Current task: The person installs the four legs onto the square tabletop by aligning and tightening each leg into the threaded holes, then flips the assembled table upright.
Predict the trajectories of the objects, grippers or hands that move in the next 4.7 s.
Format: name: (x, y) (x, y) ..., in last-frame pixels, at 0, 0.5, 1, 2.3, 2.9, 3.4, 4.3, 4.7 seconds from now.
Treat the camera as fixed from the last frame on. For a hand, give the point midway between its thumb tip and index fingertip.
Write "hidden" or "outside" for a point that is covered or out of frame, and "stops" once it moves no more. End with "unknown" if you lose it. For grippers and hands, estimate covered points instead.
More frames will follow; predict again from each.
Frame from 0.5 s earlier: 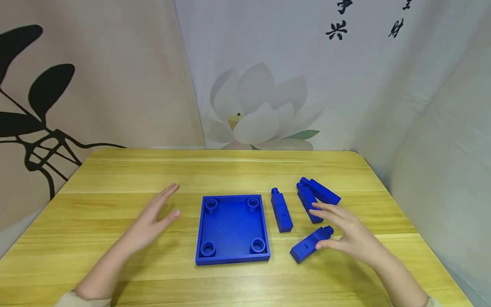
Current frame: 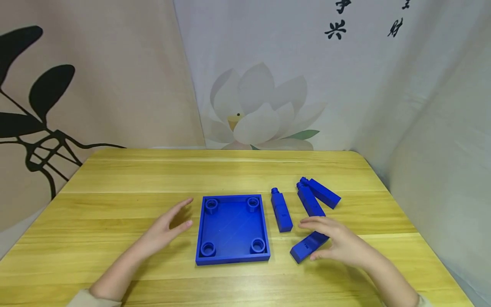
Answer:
blue square table leg: (311, 245) (311, 245) (310, 247) (307, 239) (300, 221) (290, 207) (258, 186) (240, 180)
left hand: (187, 209) (195, 216) (198, 221) unknown
right hand: (300, 242) (297, 248) (294, 252) (295, 240) (291, 221) (287, 206) (255, 180) (238, 173)

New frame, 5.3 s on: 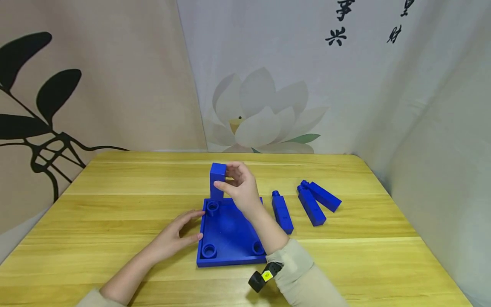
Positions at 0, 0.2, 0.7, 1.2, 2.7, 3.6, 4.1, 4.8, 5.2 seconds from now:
blue square table leg: (217, 182) (215, 181) (212, 187) (210, 191) stops
right hand: (215, 175) (213, 174) (209, 179) (207, 182) (206, 179) (206, 180) (207, 182) (209, 176) (208, 179)

